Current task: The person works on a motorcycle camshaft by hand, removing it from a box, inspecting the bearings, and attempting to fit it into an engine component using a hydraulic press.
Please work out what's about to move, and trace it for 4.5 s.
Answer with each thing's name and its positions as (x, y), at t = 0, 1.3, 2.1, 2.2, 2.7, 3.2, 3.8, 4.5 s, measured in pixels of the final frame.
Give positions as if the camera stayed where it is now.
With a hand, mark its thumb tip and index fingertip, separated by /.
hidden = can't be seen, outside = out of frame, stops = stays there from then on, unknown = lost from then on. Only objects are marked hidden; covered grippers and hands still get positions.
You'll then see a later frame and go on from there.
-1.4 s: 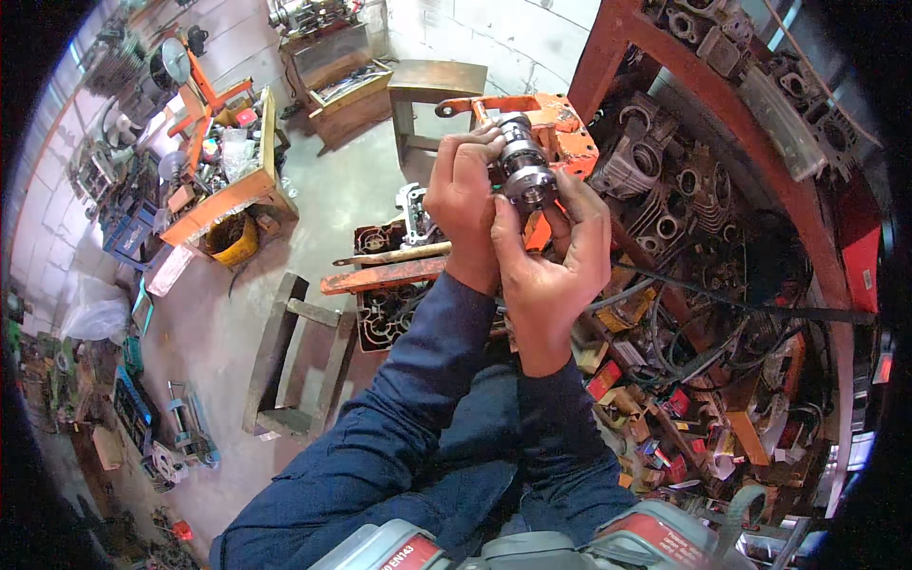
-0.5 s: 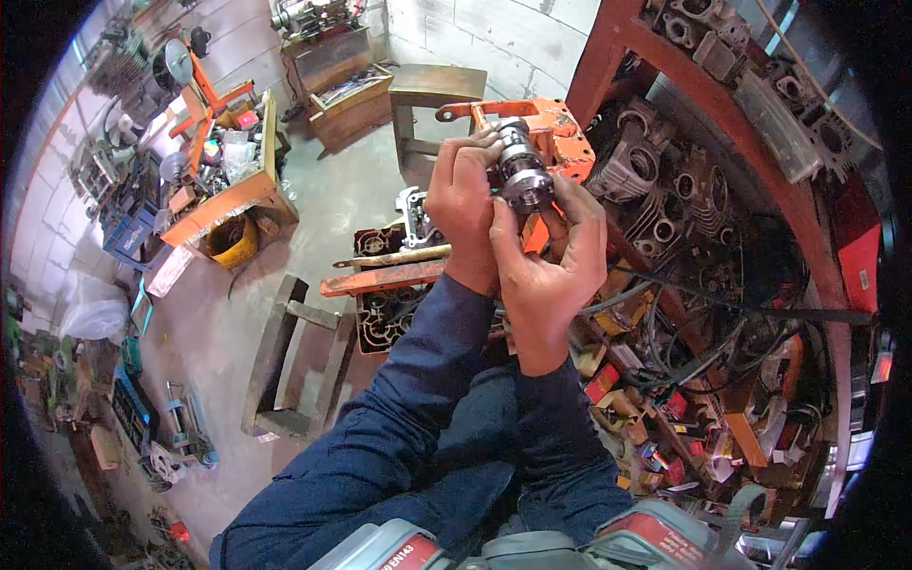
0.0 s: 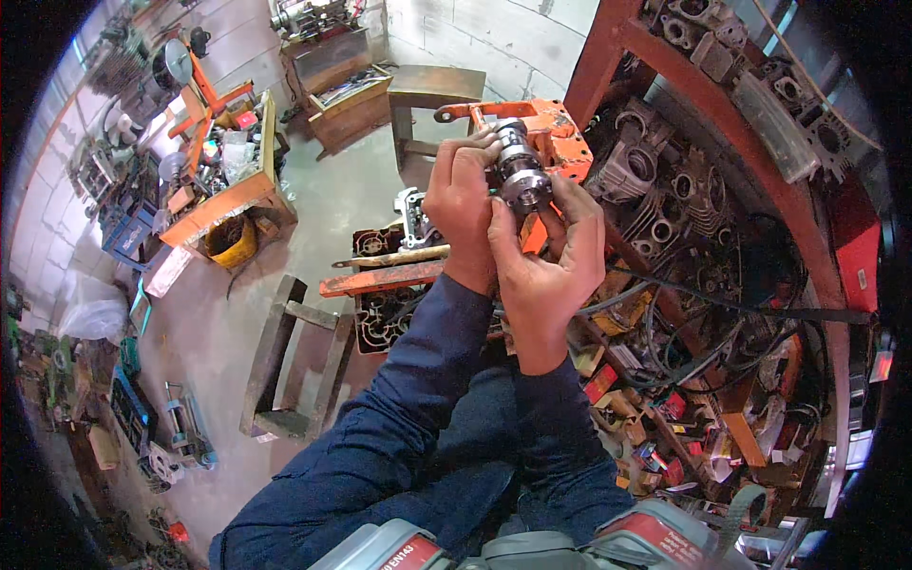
steel camshaft with bearings: (517, 164) (519, 169) (637, 529) (642, 538) (675, 527) (716, 523) (695, 517) (703, 539)
left hand: (497, 155)/(493, 151) (520, 190)/(511, 178) (615, 536)/(631, 526) (624, 542)/(645, 530) (659, 537)/(669, 529) (704, 536)/(710, 525) (694, 524)/(694, 521) (706, 540)/(703, 544)
right hand: (505, 207)/(554, 177) (508, 232)/(567, 195) (648, 532)/(644, 533) (651, 547)/(646, 549) outside (614, 505)/(617, 502) (649, 544)/(651, 543) (685, 551)/(690, 555)

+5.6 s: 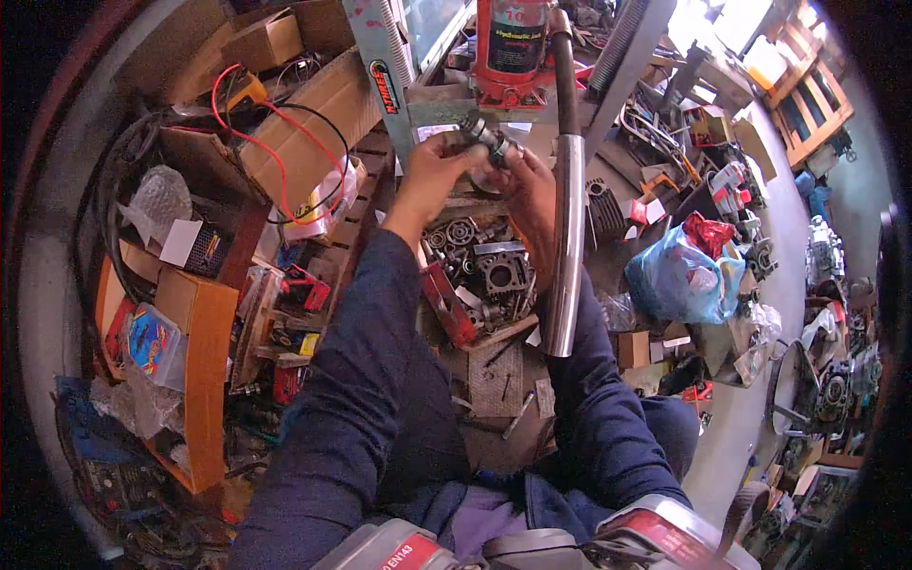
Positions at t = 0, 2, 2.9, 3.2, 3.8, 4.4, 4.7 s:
steel camshaft with bearings: (483, 135) (503, 156) (492, 160) (488, 161) (493, 159) (494, 154) (492, 150)
long steel jack handle: (570, 185) (570, 185) (570, 185) (570, 185) (568, 183) (676, 121) (667, 122)
left hand: (484, 155)/(476, 141) (513, 167)/(506, 145) (506, 167)/(501, 145) (493, 167)/(490, 145) (493, 167)/(496, 145) (512, 166)/(495, 136) (515, 142)/(498, 136)
right hand: (511, 144)/(493, 148) (510, 139)/(510, 136) (506, 147)/(511, 135) (535, 166)/(535, 151) (585, 304)/(563, 287) (734, 280)/(762, 181) (700, 289)/(734, 182)

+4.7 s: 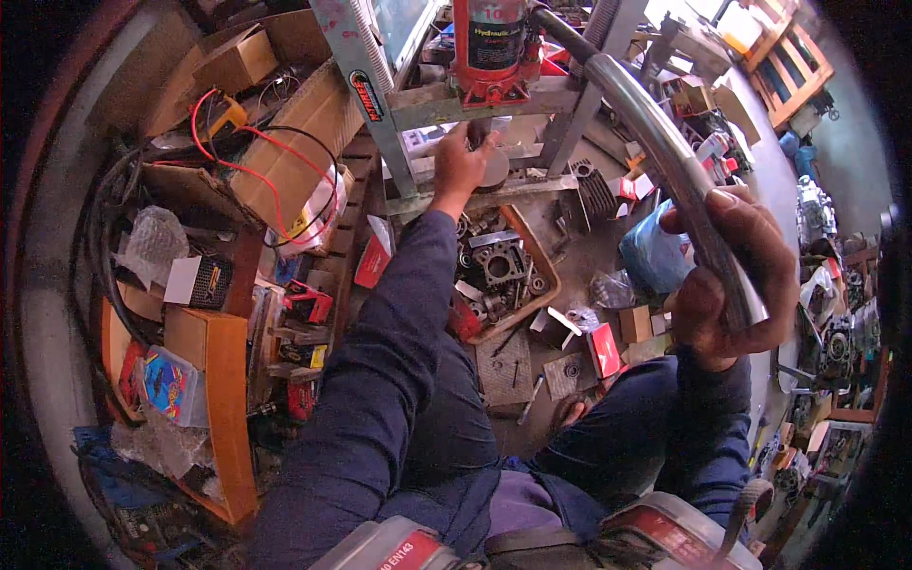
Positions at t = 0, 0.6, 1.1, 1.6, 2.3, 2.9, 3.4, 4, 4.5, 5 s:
steel camshaft with bearings: (477, 147) (479, 147) (473, 149) (477, 149) (457, 166) stops
long steel jack handle: (665, 142) (654, 153) (701, 101) (724, 41) (580, 175) (545, 174) (552, 157) outside outside outside
left hand: (499, 135)/(482, 130) (499, 133)/(484, 131) (495, 134)/(478, 133) (497, 136)/(480, 130) (419, 103)/(383, 100) (418, 99)/(397, 97) (418, 110)/(396, 108) (421, 98)/(401, 97) (428, 98)/(408, 98) (413, 101)/(396, 101)
right hand: (697, 286)/(724, 177) (657, 260)/(674, 214) (705, 210)/(718, 159) (789, 125)/(784, 94) (556, 298)/(559, 303) (607, 228)/(610, 216) (600, 196)/(604, 180) outside (694, 12)/(702, 42) (647, 120)/(658, 136)

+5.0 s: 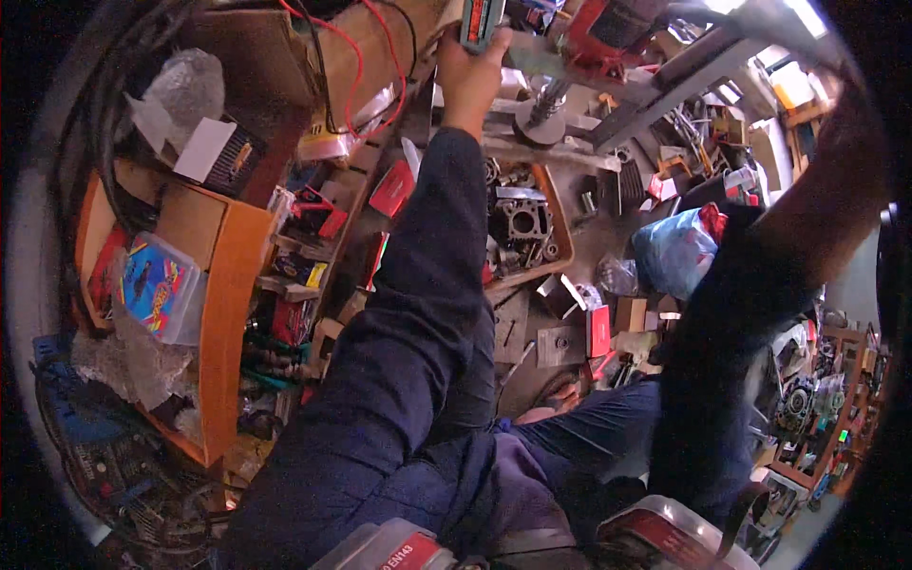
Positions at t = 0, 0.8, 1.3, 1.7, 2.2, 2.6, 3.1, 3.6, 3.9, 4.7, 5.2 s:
long steel jack handle: (762, 21) (731, 6) outside (741, 3) (744, 1) outside outside (753, 8) (768, 81) (767, 160) (767, 160)
left hand: (479, 36)/(456, 32) (493, 20)/(447, 21) (491, 43)/(468, 34) (481, 33)/(459, 28) (473, 45)/(454, 40) (477, 43)/(455, 34) (474, 42)/(454, 36) (476, 51)/(458, 38) (481, 41)/(460, 29) (487, 68)/(461, 69) (543, 102)/(530, 86)
right hand: (737, 131)/(737, 145) (768, 102)/(778, 121) (785, 87)/(803, 106) (784, 53)/(804, 65) unknown

